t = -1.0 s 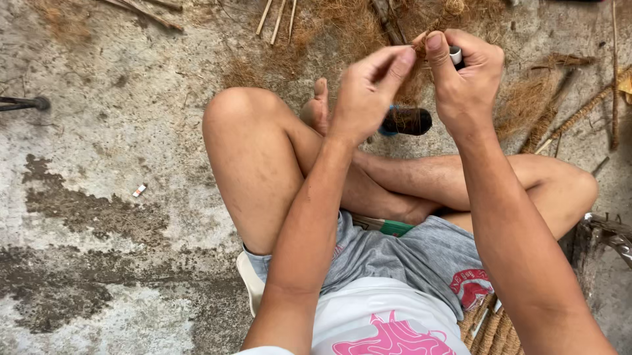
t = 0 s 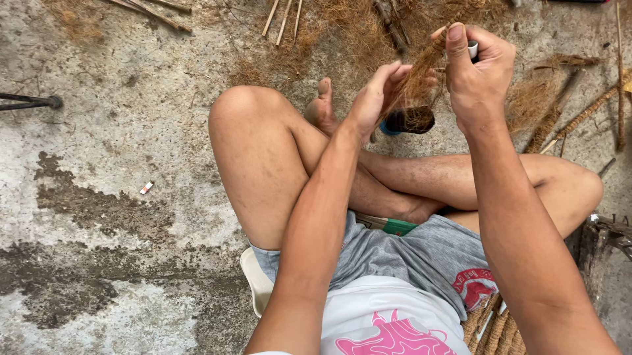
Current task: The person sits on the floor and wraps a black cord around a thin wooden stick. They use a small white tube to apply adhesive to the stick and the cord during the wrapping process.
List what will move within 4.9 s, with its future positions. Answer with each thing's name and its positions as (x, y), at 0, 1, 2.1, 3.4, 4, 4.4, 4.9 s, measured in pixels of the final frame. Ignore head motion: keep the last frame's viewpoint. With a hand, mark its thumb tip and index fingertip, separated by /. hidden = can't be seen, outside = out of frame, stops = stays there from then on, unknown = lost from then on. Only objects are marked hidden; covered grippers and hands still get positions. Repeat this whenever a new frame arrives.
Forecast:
thin wooden stick with brown fiber: (419, 77) (423, 80) (421, 84) (424, 91) (425, 99) (430, 92) (427, 92)
small white tube with black cord: (472, 50) (477, 55) (484, 46) (498, 60) (490, 72) (484, 69) (480, 68)
small tuft of coconut fiber: hidden hidden hidden (255, 39) (349, 65) (393, 95) hidden
left hand: (393, 65)/(421, 72) (392, 128)/(379, 120) (402, 197)/(401, 195) (266, 44)/(251, 14) (338, 42)/(356, 48) (409, 86)/(401, 71) (392, 106)/(391, 88)
right hand: (454, 31)/(434, 45) (460, 35)/(448, 51) (470, 20)/(450, 52) (487, 37)/(466, 56) (481, 43)/(458, 65) (472, 42)/(456, 73) (468, 42)/(450, 67)

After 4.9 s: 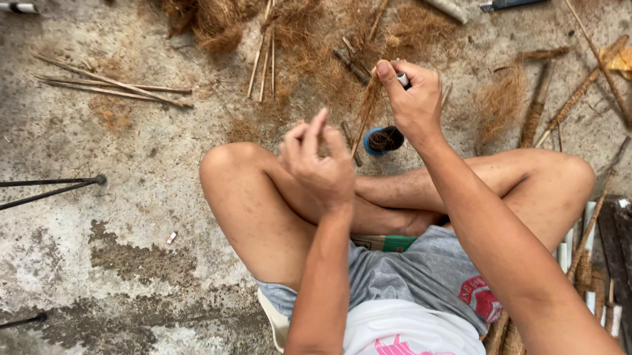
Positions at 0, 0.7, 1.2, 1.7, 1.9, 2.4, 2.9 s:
thin wooden stick with brown fiber: (366, 108) (379, 96) (376, 87) (374, 87) (376, 84) (371, 103) (381, 92)
left hand: (329, 125)/(325, 112) (376, 102)/(369, 82) (381, 100)/(366, 80) (383, 98)/(374, 97) (381, 97)/(374, 90) (382, 91)/(373, 87) (376, 90)/(377, 91)

